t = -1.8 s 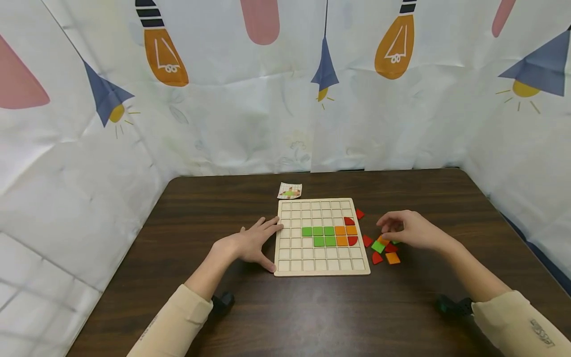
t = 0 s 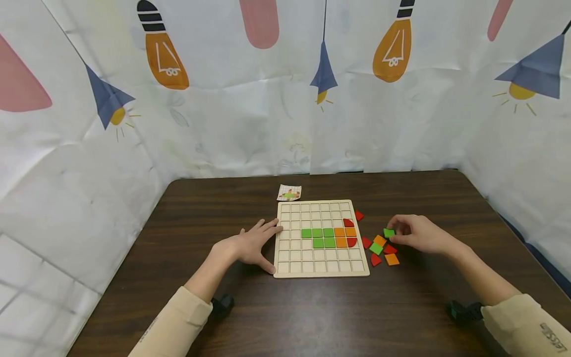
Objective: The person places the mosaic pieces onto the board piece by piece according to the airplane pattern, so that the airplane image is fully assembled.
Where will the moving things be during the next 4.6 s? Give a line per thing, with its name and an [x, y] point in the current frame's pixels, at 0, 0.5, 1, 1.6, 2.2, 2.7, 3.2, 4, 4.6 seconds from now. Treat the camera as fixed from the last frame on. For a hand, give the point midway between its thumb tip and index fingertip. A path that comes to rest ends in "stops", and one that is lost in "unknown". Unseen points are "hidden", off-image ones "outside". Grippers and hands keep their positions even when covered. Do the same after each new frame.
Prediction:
green square tile: [389, 233] [380, 231] [364, 231] [346, 230] [330, 233] [318, 236] [310, 240] stops
right hand: [383, 238] [374, 235] [358, 234] [341, 233] [325, 235] [312, 239] [302, 243] [298, 246] [303, 243]

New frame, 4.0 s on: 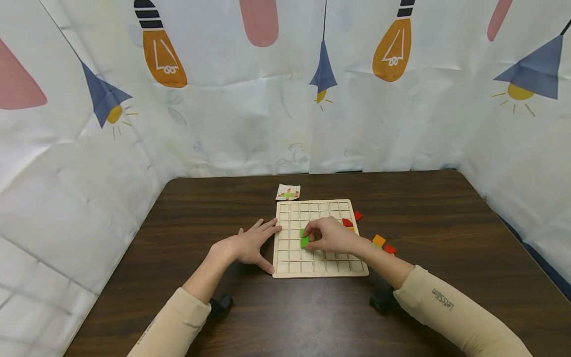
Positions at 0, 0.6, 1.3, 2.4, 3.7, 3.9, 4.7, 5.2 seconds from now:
green square tile: [376, 249] [376, 249] [376, 249] [376, 248] [376, 235] [376, 235] [363, 229] [350, 230]
right hand: [297, 246] [302, 243] [327, 232] [366, 247] [371, 239] [371, 239] [357, 233] [344, 234]

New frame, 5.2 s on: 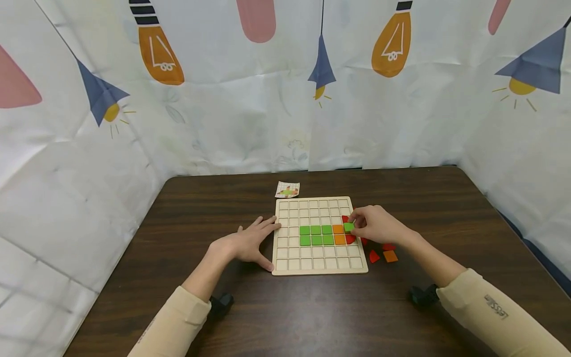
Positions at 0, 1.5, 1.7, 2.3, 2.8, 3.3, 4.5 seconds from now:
green square tile: [349, 227] [305, 236] [300, 238] [294, 240] stops
right hand: [344, 231] [298, 241] [293, 242] [287, 245] [287, 245] [306, 233] [352, 210]

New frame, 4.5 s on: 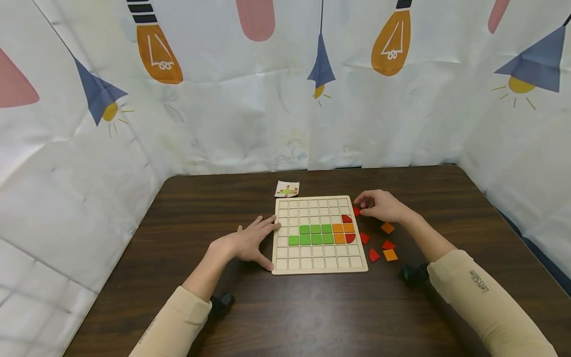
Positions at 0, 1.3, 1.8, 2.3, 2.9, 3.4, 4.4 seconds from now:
red quarter-circle tile: [357, 211] [359, 208] [351, 205] [339, 209] [324, 217] [311, 222] [295, 230]
right hand: [351, 210] [354, 210] [346, 207] [333, 212] [316, 219] [304, 224] [287, 233]

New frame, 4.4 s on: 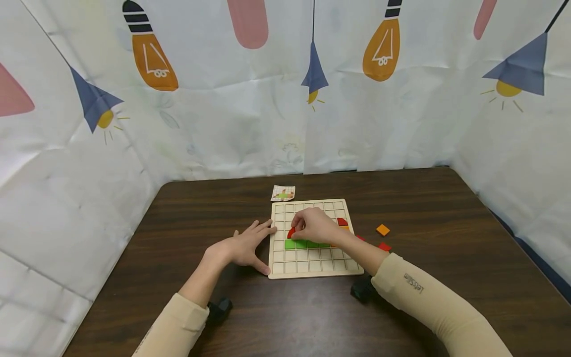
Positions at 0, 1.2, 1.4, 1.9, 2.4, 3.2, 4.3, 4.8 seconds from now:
right hand: [283, 236] [295, 232] [302, 231] [319, 229] [341, 236] [353, 242] [356, 238] [353, 233]

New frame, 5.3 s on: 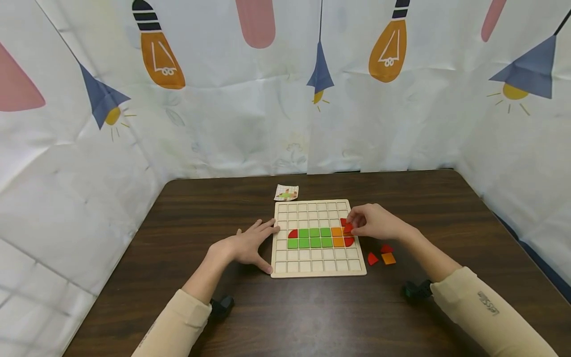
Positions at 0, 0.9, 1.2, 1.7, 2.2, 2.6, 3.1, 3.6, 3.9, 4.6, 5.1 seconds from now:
red quarter-circle tile: [348, 228] [322, 231] [315, 232] [300, 238] [287, 242] [283, 243] stops
right hand: [342, 231] [316, 234] [308, 236] [293, 241] [280, 245] [275, 244] [273, 246] [282, 245] [289, 245] [321, 233] [354, 228]

